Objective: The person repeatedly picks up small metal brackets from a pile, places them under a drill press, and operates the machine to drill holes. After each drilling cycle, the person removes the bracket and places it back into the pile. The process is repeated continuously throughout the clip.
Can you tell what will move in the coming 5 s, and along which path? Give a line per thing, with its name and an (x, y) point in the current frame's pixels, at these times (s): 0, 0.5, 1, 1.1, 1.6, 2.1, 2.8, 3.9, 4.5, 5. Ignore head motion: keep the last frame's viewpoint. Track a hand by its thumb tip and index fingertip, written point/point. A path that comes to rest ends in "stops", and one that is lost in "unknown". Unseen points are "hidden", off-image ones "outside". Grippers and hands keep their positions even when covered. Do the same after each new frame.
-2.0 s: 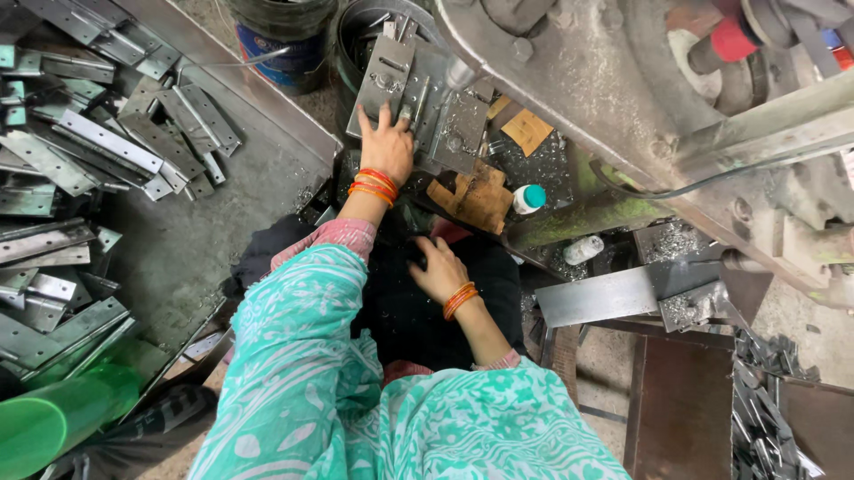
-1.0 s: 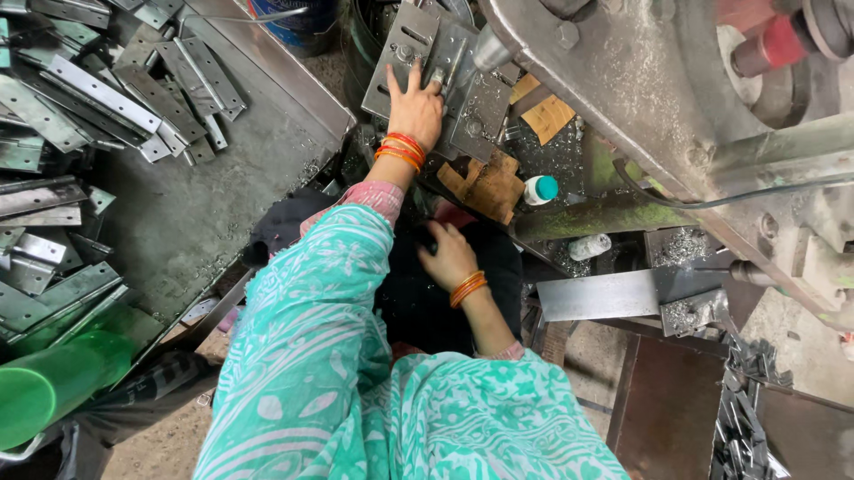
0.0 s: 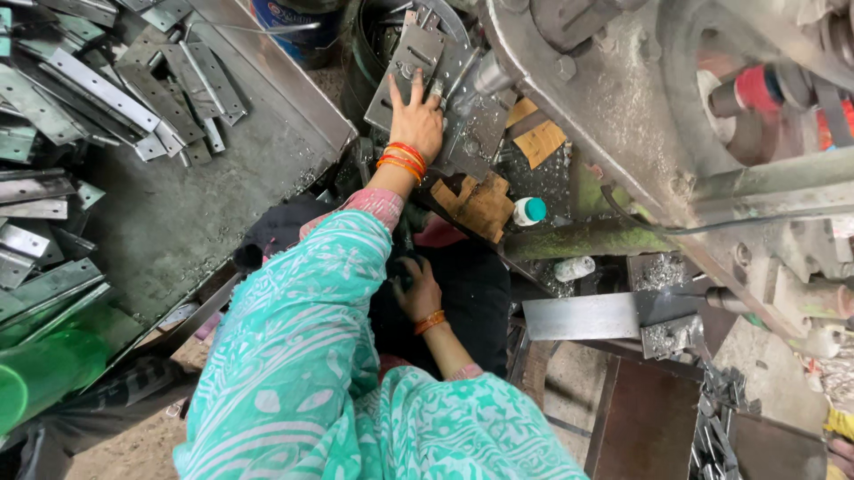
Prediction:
drill press feed lever: (402, 264) (405, 243) (413, 236) (416, 238) (414, 228) (418, 228) (410, 235) (414, 234) (409, 240) (402, 252)
steel hinge: (207, 83) (207, 83) (207, 83) (207, 83) (205, 102) (234, 123) (437, 95) (448, 77) (439, 94) (443, 86)
left hand: (440, 116)/(431, 109) (307, 85)/(299, 67) (219, 103)/(198, 84) (216, 98)/(197, 81) (200, 112)/(191, 90) (224, 137)/(196, 90) (411, 160)/(407, 137) (420, 128)/(415, 126) stops
right hand: (392, 278)/(397, 258) (404, 251)/(404, 232) (407, 253)/(409, 229) (408, 254)/(412, 229) (403, 250)/(409, 228) (404, 255)/(409, 231) (402, 247)/(411, 220) (406, 250)/(415, 227) (403, 252)/(411, 230) (392, 269)/(398, 249)

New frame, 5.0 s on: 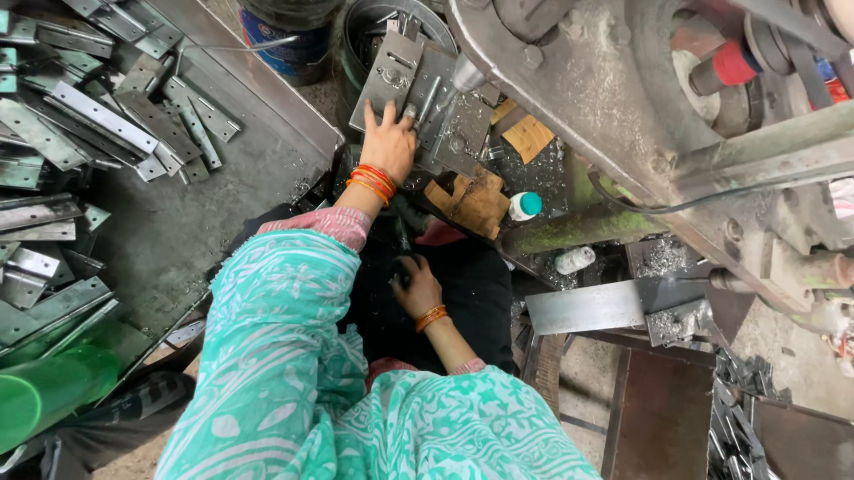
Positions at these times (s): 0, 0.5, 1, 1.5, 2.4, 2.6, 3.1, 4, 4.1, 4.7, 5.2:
drill press feed lever: (402, 264) (403, 265) (407, 250) (397, 270) (409, 254) (410, 249) (416, 233) (420, 226) (416, 247) (407, 253) (413, 243)
steel hinge: (428, 101) (430, 98) (437, 89) (437, 86) (420, 145) (424, 157) (454, 168) (419, 123) (425, 127) (428, 118) (427, 120)
left hand: (412, 145)/(407, 140) (416, 137)/(414, 133) (423, 134)/(414, 128) (423, 128)/(416, 123) (403, 190)/(398, 178) (411, 186)/(408, 177) (416, 159)/(422, 144) (399, 174)/(398, 157) (402, 171)/(404, 155) (406, 161)/(406, 149) (407, 162)/(404, 150)
right hand: (393, 281)/(398, 261) (399, 277)/(406, 255) (400, 268)/(405, 245) (387, 291)/(391, 272) (403, 270)/(406, 252) (401, 264)/(413, 233) (464, 191)/(474, 183) (415, 237)/(422, 209) (411, 254)/(422, 225) (400, 281)/(413, 244) (404, 263)/(416, 231)

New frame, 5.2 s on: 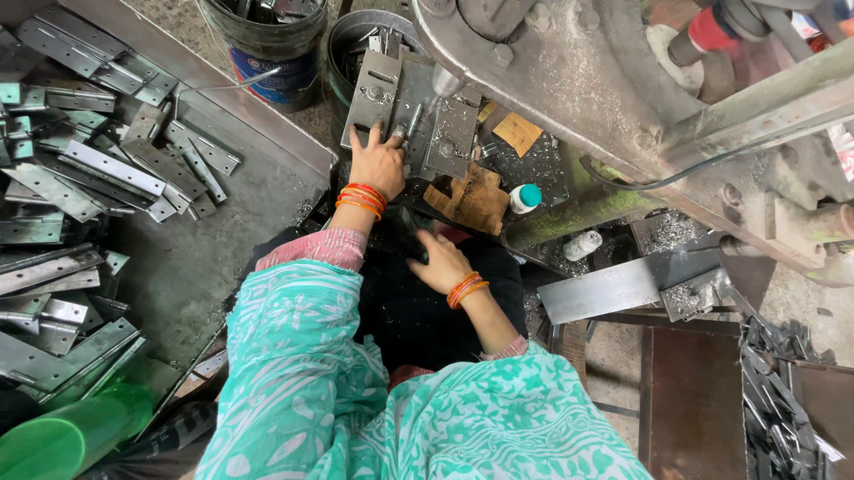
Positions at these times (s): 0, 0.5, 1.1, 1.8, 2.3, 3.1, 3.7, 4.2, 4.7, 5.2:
drill press feed lever: (418, 244) (411, 267) (410, 281) (408, 285) (415, 259) (412, 254) (409, 250) (420, 238) stops
steel hinge: (414, 124) (416, 124) (416, 123) (419, 104) (415, 105) (418, 91) stops
long shiny steel hinge: (116, 167) (116, 167) (116, 167) (116, 167) (116, 167) (116, 167) (116, 167) (112, 161) (105, 185) (105, 185)
left hand: (401, 167)/(397, 156) (407, 161)/(401, 152) (407, 154)/(399, 149) (413, 141)/(408, 140) (410, 147)/(401, 143) (385, 140)/(371, 129) (189, 190)/(171, 189) (178, 180)/(146, 173) (219, 219)/(205, 198) (245, 264)/(234, 239)
right hand: (412, 265)/(419, 233) (405, 285)/(409, 254) (402, 296)/(405, 269) (403, 294)/(407, 269) (411, 275)/(415, 245) (410, 268)/(414, 239) (403, 262)/(402, 244) (413, 258)/(416, 233) (410, 261)/(415, 237) (410, 266)/(415, 242)

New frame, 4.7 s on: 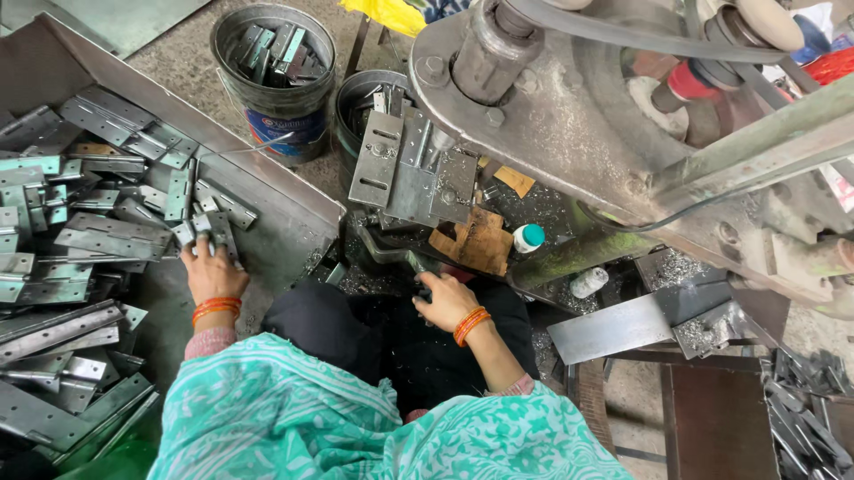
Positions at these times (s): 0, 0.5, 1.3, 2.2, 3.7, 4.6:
drill press feed lever: (423, 280) (421, 285) (414, 284) (416, 315) (413, 311) (415, 306)
steel hinge: hidden (249, 286) (407, 178) (418, 177) (421, 149) (413, 142)
left hand: (235, 267)/(223, 247) (258, 309)/(249, 285) (402, 243)/(401, 217) (404, 223)/(402, 206) (417, 191)/(411, 187) (410, 177)/(403, 173)
right hand: (416, 302)/(420, 278) (416, 307)/(420, 283) (409, 302)/(416, 281) (411, 337)/(412, 310) (407, 323)/(408, 306) (411, 318)/(411, 297)

